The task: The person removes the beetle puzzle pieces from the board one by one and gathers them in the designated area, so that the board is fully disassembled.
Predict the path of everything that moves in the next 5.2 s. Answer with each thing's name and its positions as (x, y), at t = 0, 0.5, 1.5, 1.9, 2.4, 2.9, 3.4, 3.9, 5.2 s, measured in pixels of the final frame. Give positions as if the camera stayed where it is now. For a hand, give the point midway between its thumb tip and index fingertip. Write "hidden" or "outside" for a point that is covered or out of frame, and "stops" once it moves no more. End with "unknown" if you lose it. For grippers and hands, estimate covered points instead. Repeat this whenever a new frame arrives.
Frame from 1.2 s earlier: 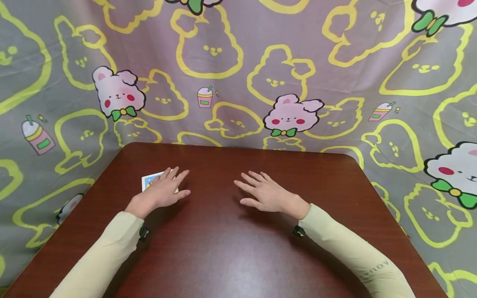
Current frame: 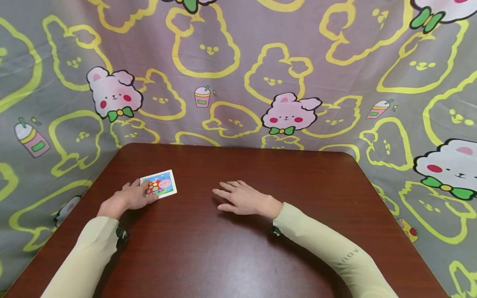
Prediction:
white-framed beetle puzzle board: (159, 185) (165, 187) (184, 191) (192, 194) (198, 198) (212, 197) (223, 198) (237, 198) hidden
blue corner puzzle piece with red tab: (150, 180) (155, 182) (175, 186) (183, 187) (192, 189) (206, 189) (218, 189) (231, 189) (236, 189)
blue puzzle piece with pink spot: (158, 178) (163, 180) (183, 184) (192, 187) (201, 188) (214, 188) (226, 188) (239, 189) (244, 188)
light blue corner puzzle piece: (166, 176) (172, 178) (192, 184) (201, 186) (209, 188) (223, 188) (235, 188) (248, 189) hidden
left hand: (150, 190) (157, 193) (176, 197) (185, 200) (193, 202) (204, 198) (216, 198) (230, 199) unknown
right hand: (215, 200) (214, 199) (203, 198) (203, 198) (211, 200) (225, 199) (238, 200) (250, 202) (244, 185)

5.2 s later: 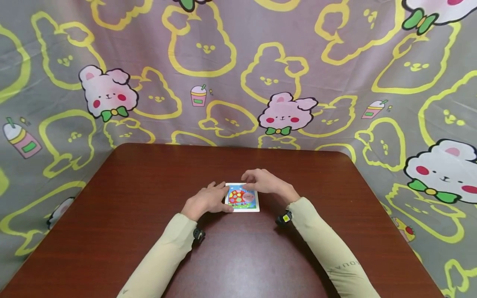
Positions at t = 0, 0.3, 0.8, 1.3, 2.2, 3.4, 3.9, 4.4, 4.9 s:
blue corner puzzle piece with red tab: (234, 189) (234, 189) (234, 189) (233, 189) (235, 188) (236, 185) (251, 183) (265, 184) (275, 187)
right hand: (242, 185) (236, 186) (232, 190) (232, 192) (233, 191) (234, 182) (250, 181) (265, 182) (274, 186)

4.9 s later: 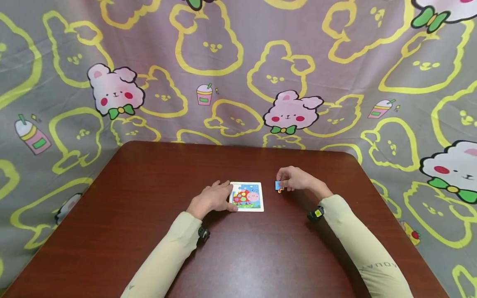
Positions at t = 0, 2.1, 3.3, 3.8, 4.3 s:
right hand: (279, 185) (260, 181) (246, 189) stops

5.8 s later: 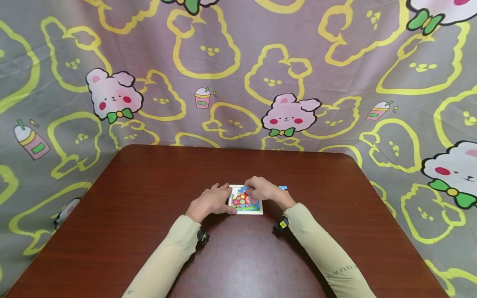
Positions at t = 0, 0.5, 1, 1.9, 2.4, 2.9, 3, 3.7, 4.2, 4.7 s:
blue puzzle piece with pink spot: (244, 190) (245, 190) (255, 187) (281, 187) (293, 191) (295, 191) stops
right hand: (245, 192) (245, 191) (256, 189) (284, 187) (296, 190) (298, 191) (298, 190) (297, 190) (289, 186) (272, 184)

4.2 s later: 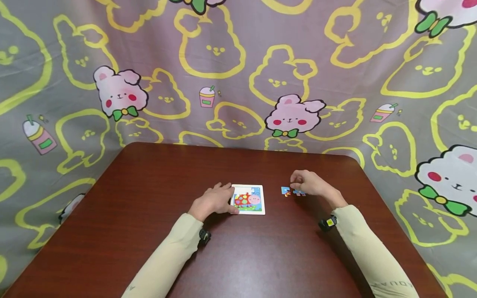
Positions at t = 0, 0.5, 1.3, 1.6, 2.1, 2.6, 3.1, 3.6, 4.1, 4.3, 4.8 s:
light blue corner puzzle piece: (256, 190) (256, 190) (256, 190) (256, 190) (257, 190) (257, 190) (257, 189) (256, 190) (255, 190) (256, 189) (269, 185)
right hand: (291, 186) (274, 183) (258, 188) (257, 191) (256, 193) (255, 193) (255, 192) (255, 192) (253, 190) (253, 189) (268, 185)

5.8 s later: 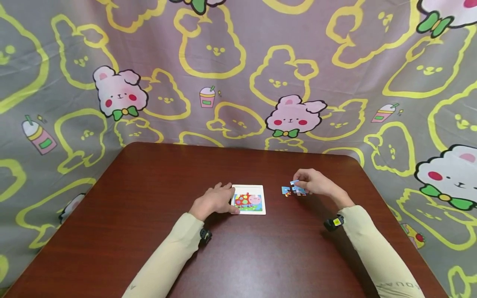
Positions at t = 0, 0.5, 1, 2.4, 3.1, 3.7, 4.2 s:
light blue corner puzzle piece: (296, 185) (307, 188) (311, 190) (317, 194) stops
right hand: (295, 185) (306, 187) (311, 188) (310, 186) (287, 181) (265, 188) (253, 190)

